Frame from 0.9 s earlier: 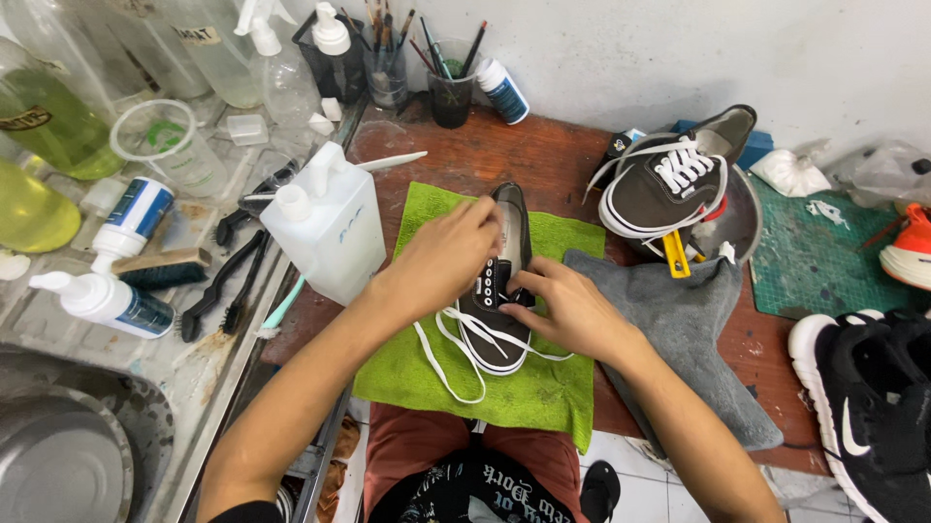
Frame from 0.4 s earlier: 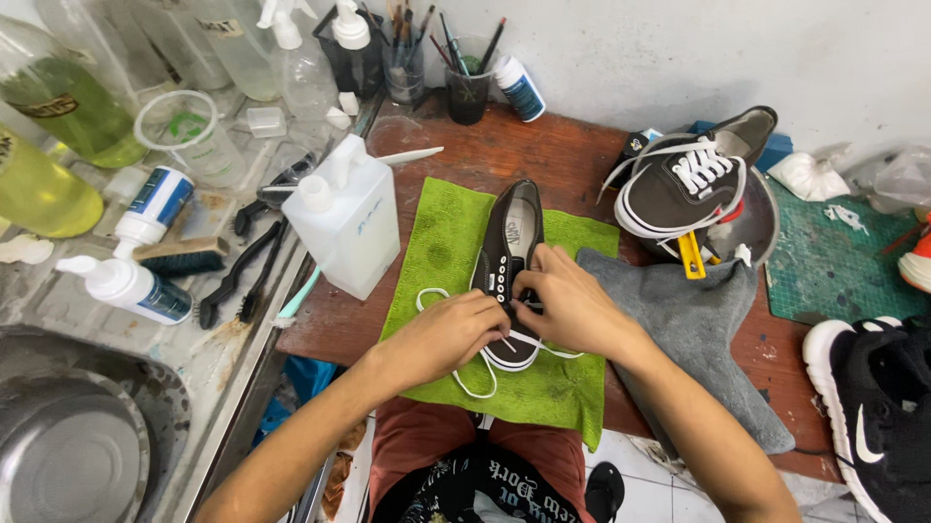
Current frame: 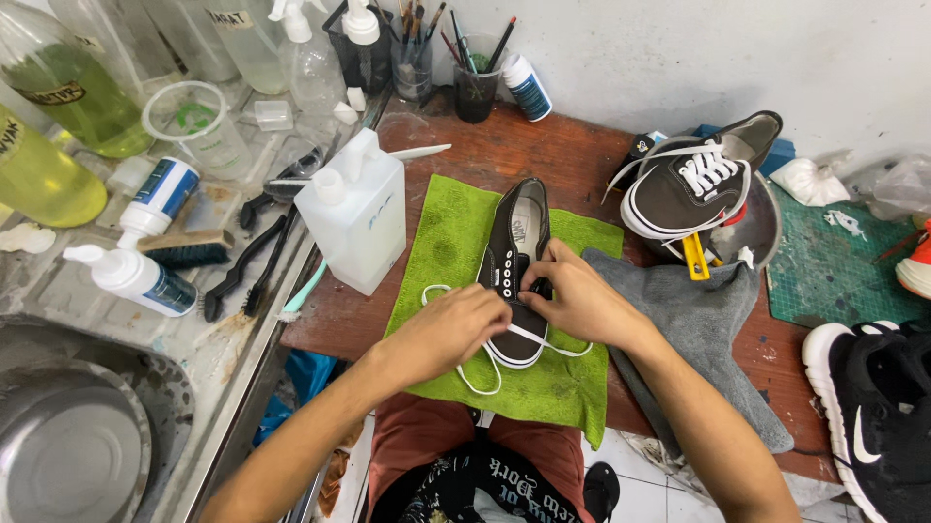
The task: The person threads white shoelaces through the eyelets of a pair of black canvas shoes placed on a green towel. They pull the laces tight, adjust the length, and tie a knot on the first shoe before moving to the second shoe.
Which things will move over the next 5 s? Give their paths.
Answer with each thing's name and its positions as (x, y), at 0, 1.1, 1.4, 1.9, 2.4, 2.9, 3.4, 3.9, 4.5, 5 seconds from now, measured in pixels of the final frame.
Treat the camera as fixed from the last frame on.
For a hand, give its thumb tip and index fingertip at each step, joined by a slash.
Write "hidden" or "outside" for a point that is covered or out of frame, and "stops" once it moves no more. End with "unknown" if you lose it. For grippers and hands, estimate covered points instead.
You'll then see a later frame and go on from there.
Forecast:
left hand: (502, 329)/(505, 324) (499, 307)/(504, 301) (497, 307)/(505, 297) (494, 284)/(519, 262) (499, 298)/(508, 281) (503, 299)/(506, 283) (501, 298)/(501, 282) (502, 301)/(500, 285) (495, 301)/(501, 277) (506, 304)/(505, 287)
right hand: (527, 299)/(527, 294) (522, 295)/(521, 290) (525, 294)/(514, 289) (523, 292)/(520, 291) (523, 303)/(520, 296) (515, 304)/(521, 296) (519, 299)/(522, 291) (517, 300)/(527, 297) (509, 291)/(519, 294) (515, 292)/(524, 297)

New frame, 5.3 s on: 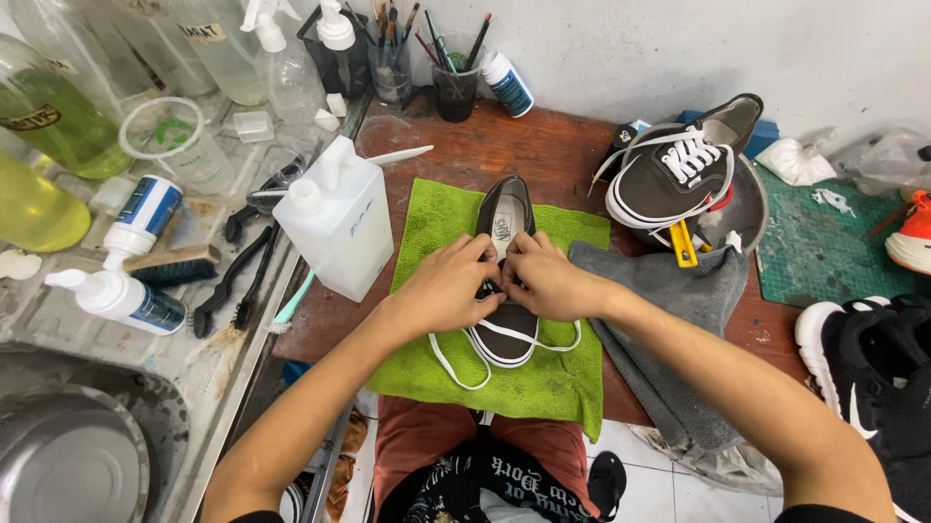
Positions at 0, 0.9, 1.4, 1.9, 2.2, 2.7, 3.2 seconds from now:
black canvas shoe: (505, 272) (506, 273) (506, 276) (506, 276) (506, 276) (506, 276) (523, 262)
left hand: (498, 303)/(492, 293) (508, 292)/(499, 288) (497, 265)/(505, 261) (509, 268)/(511, 258) (510, 264)/(512, 254) (515, 268)/(515, 258) (474, 233)/(471, 223)
right hand: (507, 291)/(520, 290) (504, 297)/(514, 293) (517, 270)/(511, 265) (516, 269)/(512, 263) (517, 264)/(513, 258) (512, 272)/(508, 271) (543, 242)/(535, 247)

